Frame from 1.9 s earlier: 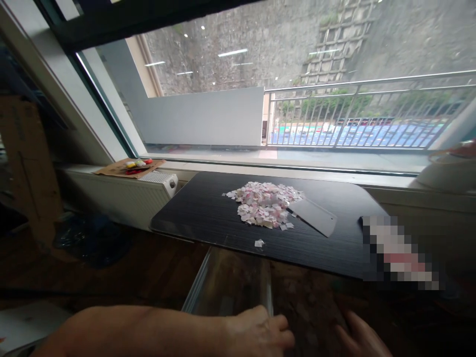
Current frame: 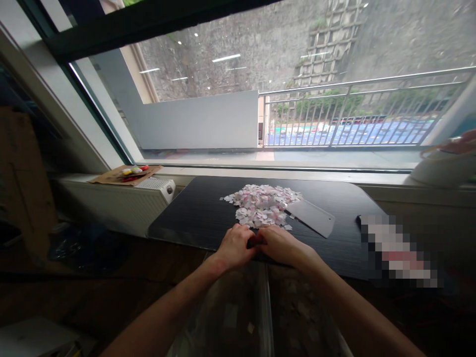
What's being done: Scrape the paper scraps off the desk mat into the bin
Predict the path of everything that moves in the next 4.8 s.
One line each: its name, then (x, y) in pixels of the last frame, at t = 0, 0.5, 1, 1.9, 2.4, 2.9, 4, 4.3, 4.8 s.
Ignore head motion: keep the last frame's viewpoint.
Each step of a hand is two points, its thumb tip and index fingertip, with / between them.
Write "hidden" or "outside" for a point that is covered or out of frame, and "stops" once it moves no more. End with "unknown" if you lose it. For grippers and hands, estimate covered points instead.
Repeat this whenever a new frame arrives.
flat grey plastic scraper: (311, 217) (311, 217) (311, 217) (311, 217) (311, 217) (309, 216) (287, 230) (290, 238) (282, 253)
translucent square scrap: hidden hidden hidden hidden (266, 240) (266, 240) (266, 240) (268, 245) (262, 249)
left hand: (259, 248)/(255, 246) (255, 249)/(256, 250) (256, 242)/(258, 240) (246, 241)/(251, 240) (286, 354)/(288, 339) outside/(289, 356) (242, 261)/(250, 248) (242, 260)/(248, 245) (238, 257)/(243, 242)
right hand: (263, 246)/(259, 248) (263, 248)/(258, 247) (264, 240)/(259, 238) (269, 233)/(266, 234) (311, 225)/(310, 215) (309, 226)/(317, 213) (297, 231)/(287, 231) (301, 235)/(291, 234) (300, 261)/(288, 250)

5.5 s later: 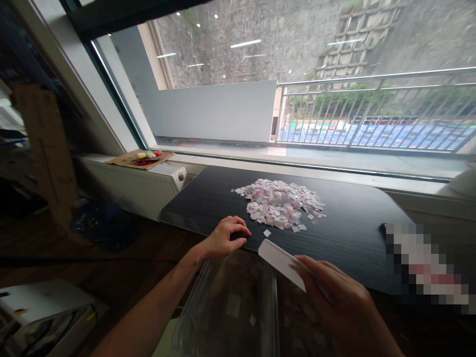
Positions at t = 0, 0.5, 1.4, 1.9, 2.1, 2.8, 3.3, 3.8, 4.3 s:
flat grey plastic scraper: (286, 264) (292, 236) (330, 266) (347, 234) (343, 242) (333, 237) (332, 239) (336, 245) (329, 248)
white square paper scrap: (267, 233) (267, 233) (300, 264) hidden hidden hidden hidden hidden hidden
white square paper scrap: hidden hidden hidden hidden hidden (296, 228) (293, 236) (297, 244) (292, 251)
right hand: (303, 272)/(291, 262) (302, 239)/(291, 235) (353, 269)/(340, 264) (373, 248)/(361, 227) (355, 251)/(358, 228) (341, 243)/(339, 238) (344, 242)/(341, 239) (343, 245)/(341, 245) (339, 246)/(339, 252)

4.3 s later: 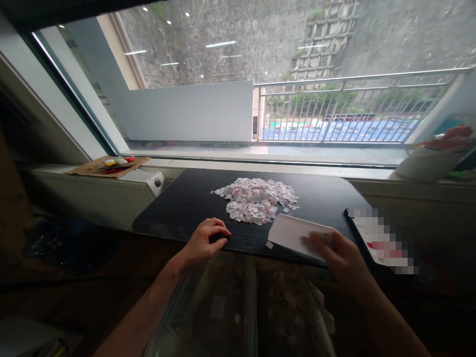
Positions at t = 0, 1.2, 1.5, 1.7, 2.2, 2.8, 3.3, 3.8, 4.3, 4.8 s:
flat grey plastic scraper: (299, 237) (306, 220) (300, 223) (300, 224) (293, 225) (278, 233) (273, 240) (267, 242) (297, 219) (312, 234)
white square paper scrap: hidden hidden hidden hidden hidden hidden hidden hidden (276, 223) (281, 234)
left hand: (223, 239)/(229, 237) (224, 239)/(229, 237) (224, 239)/(229, 237) (223, 239)/(229, 237) (224, 239)/(229, 238) (211, 225)/(216, 222) stops
right hand: (309, 234)/(310, 239) (314, 222)/(314, 220) (309, 223)/(309, 222) (309, 225)/(309, 224) (301, 227)/(301, 225) (286, 235)/(285, 233) (282, 236)/(283, 242) (275, 237)/(276, 239) (306, 224)/(307, 219) (320, 235)/(321, 232)

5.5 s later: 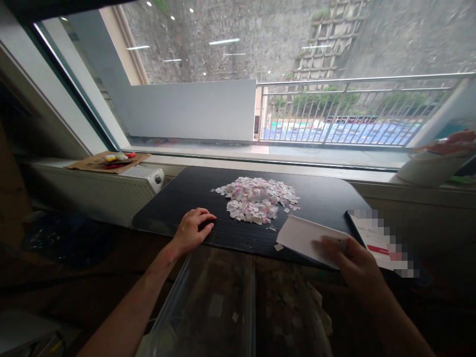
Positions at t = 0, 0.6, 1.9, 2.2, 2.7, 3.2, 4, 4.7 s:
flat grey plastic scraper: (310, 240) (316, 234) (296, 237) (301, 237) (304, 236) (266, 247) (303, 240) (311, 254)
right hand: (319, 238)/(320, 240) (323, 235)/(326, 237) (301, 239)/(303, 240) (305, 239)/(308, 240) (309, 242)/(314, 236) (277, 250)/(277, 244) (313, 239)/(314, 236) (323, 253)/(322, 247)

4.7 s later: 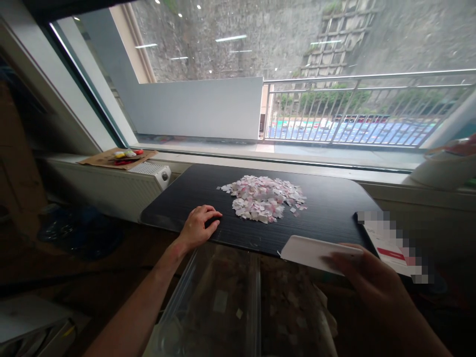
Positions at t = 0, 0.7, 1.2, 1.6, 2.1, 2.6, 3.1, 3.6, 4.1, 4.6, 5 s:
flat grey plastic scraper: (318, 255) (313, 229) (302, 223) (301, 230) (286, 245) (277, 253) (296, 236) (291, 236) (296, 240) (284, 241) (282, 242)
translucent square scrap: hidden hidden hidden hidden hidden hidden hidden (259, 231) (257, 234) (252, 233) (248, 236)
right hand: (331, 254)/(329, 248) (323, 231)/(322, 228) (308, 226)/(308, 223) (309, 232)/(310, 230) (298, 249)/(298, 245) (285, 261)/(286, 254) (304, 242)/(306, 238) (298, 240)/(300, 236) (301, 244)/(303, 239) (292, 244)/(294, 240) (287, 243)/(289, 240)

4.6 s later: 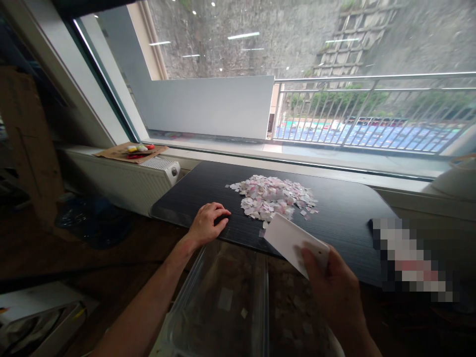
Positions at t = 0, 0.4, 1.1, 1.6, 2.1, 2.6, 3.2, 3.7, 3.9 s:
flat grey plastic scraper: (295, 244) (293, 245) (288, 246) (281, 249) (287, 246) (277, 249) (307, 242) (320, 241) (319, 249)
translucent square scrap: (262, 233) (258, 236) (252, 241) hidden hidden hidden hidden hidden hidden
right hand: (304, 248)/(305, 243) (300, 246)/(300, 243) (296, 246)/(294, 246) (291, 248)/(290, 249) (296, 244)/(297, 245) (286, 245)/(287, 249) (316, 244)/(316, 244) (330, 240)/(329, 240) (333, 247)/(330, 246)

